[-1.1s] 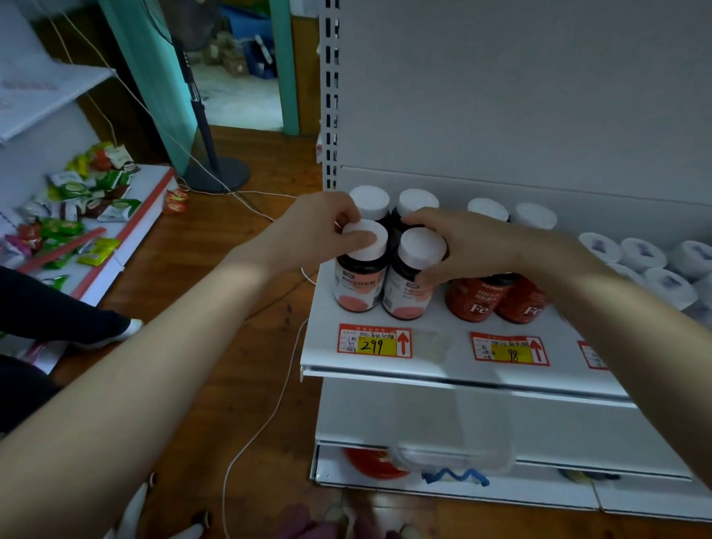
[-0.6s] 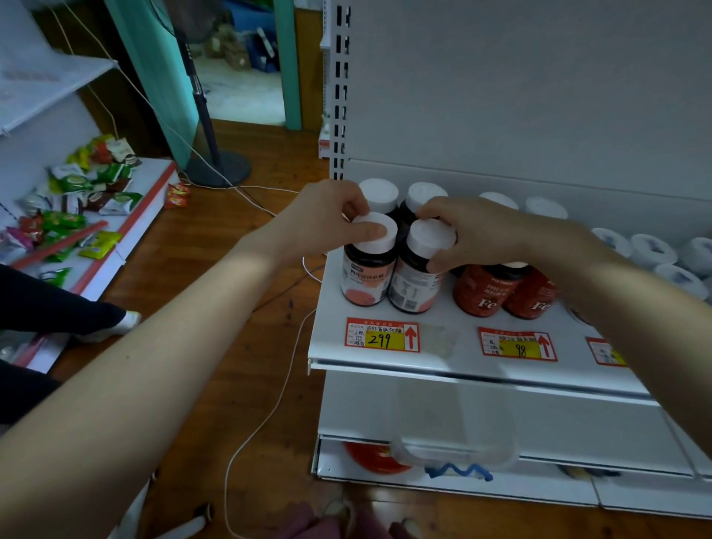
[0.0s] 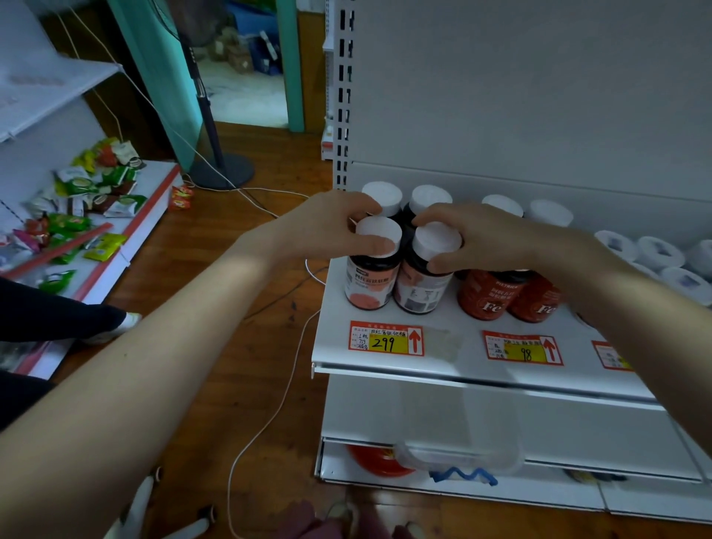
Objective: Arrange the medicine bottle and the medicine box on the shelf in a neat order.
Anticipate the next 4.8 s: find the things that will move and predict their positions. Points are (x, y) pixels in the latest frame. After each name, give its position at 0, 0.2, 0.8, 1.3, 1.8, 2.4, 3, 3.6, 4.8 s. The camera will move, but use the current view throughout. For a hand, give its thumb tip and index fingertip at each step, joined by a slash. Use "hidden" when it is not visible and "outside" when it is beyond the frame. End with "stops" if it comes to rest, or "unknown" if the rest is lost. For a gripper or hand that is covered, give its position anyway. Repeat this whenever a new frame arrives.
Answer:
left hand: (390, 240)/(382, 204) (400, 245)/(380, 209) (386, 246)/(385, 205) (384, 246)/(388, 204) (381, 246)/(388, 205) (390, 246)/(393, 214) (401, 199)/(384, 171) (394, 183)/(375, 163) (348, 182)/(363, 191)
right hand: (424, 261)/(408, 217) (426, 261)/(408, 216) (436, 265)/(406, 219) (424, 269)/(401, 226) (426, 266)/(401, 224) (426, 266)/(401, 217) (411, 201)/(422, 175) (417, 186)/(429, 174) (437, 194)/(433, 208)

